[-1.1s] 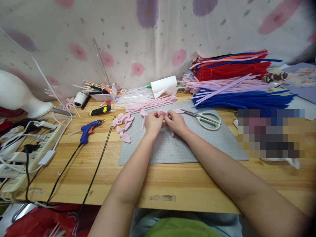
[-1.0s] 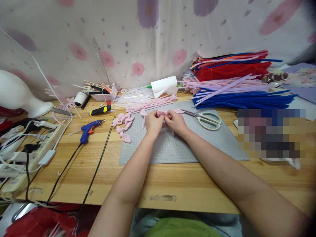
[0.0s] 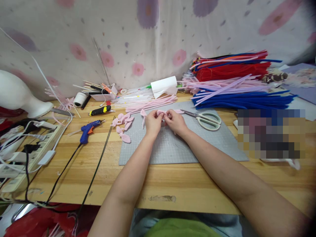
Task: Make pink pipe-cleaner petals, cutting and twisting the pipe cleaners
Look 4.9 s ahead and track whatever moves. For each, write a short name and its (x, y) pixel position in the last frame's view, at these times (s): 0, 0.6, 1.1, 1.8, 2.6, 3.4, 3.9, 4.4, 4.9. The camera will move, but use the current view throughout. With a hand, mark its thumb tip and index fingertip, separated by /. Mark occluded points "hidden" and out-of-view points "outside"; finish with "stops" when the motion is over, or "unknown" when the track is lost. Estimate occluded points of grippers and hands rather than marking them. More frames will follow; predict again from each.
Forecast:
left hand: (163, 114)/(164, 113) (163, 116)/(164, 113) (163, 113)/(163, 110) (162, 112)/(162, 111) (156, 112)/(156, 112) (157, 112)/(157, 110) (164, 112)/(163, 113) (162, 112)/(162, 114) (160, 111)/(159, 113)

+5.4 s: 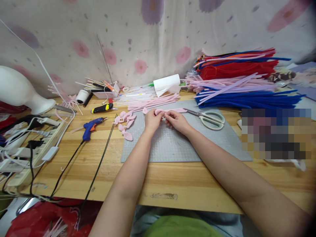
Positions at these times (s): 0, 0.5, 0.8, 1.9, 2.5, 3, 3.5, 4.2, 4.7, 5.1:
pink pipe-cleaner petal: (159, 113) (161, 112) (161, 113) (166, 115) (168, 113) (168, 114) (167, 115) (169, 114) stops
left hand: (164, 112)/(162, 113) (162, 107)/(164, 109) (162, 108)/(164, 110) (167, 114)/(167, 116) (169, 115)/(169, 117) (169, 116)/(168, 119) (169, 115)/(168, 120) (171, 116)/(170, 120) (169, 113)/(169, 118) (165, 111)/(168, 112)
right hand: (163, 115)/(165, 119) (164, 115)/(166, 120) (163, 118)/(165, 122) (167, 116)/(166, 117) (169, 113)/(171, 116) (168, 114)/(170, 117) (168, 113)/(169, 115) (168, 113)/(169, 117) (171, 111)/(172, 113) (172, 110)/(171, 113)

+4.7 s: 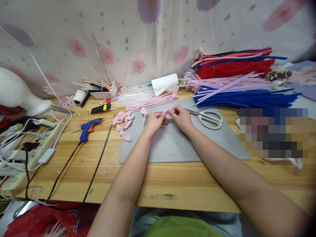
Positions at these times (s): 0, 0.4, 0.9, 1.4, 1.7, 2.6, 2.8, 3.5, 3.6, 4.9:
pink pipe-cleaner petal: (167, 115) (168, 113) (171, 111) (172, 111) (172, 111) (170, 112) (169, 113) (164, 109) (163, 109) (167, 109)
right hand: (170, 111)/(171, 113) (170, 109)/(170, 112) (166, 111)/(169, 114) (168, 109)/(169, 111) (168, 110)/(170, 112) (166, 112)/(168, 115) (165, 113)/(168, 115) (162, 111)/(163, 116) (163, 110)/(164, 116) (165, 110)/(170, 114)

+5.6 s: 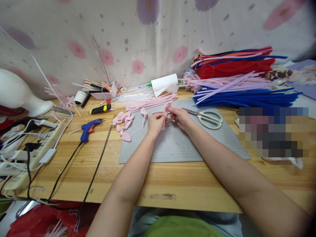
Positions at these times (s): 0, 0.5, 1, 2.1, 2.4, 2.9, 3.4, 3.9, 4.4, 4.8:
right hand: (167, 109)/(170, 113) (166, 112)/(168, 114) (165, 113)/(167, 114) (167, 108)/(170, 116) (167, 111)/(167, 114) (166, 112)/(168, 117) (166, 111)/(170, 115) (164, 114)/(171, 117) (165, 110)/(172, 113) (164, 111)/(170, 113)

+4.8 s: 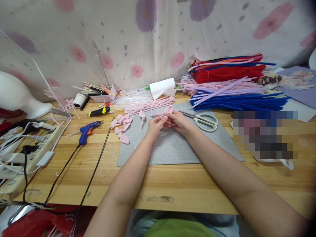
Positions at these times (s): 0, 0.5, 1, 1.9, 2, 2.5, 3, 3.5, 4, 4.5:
pink pipe-cleaner petal: (168, 111) (167, 112) (167, 111) (168, 113) (168, 114) (167, 118) (157, 113) (157, 115) stops
left hand: (169, 117)/(169, 120) (168, 116)/(168, 120) (169, 116)/(169, 120) (170, 119)/(170, 122) (170, 118)/(169, 121) (168, 117)/(171, 121) (160, 113)/(162, 113) (159, 113)/(158, 113) stops
right hand: (162, 114)/(168, 116) (161, 115)/(167, 118) (163, 111)/(168, 117) (163, 112)/(167, 116) (162, 112)/(167, 116) (166, 111)/(168, 115) (160, 116)/(163, 119) (162, 117)/(162, 118) (162, 116)/(158, 115) (161, 116)/(161, 115)

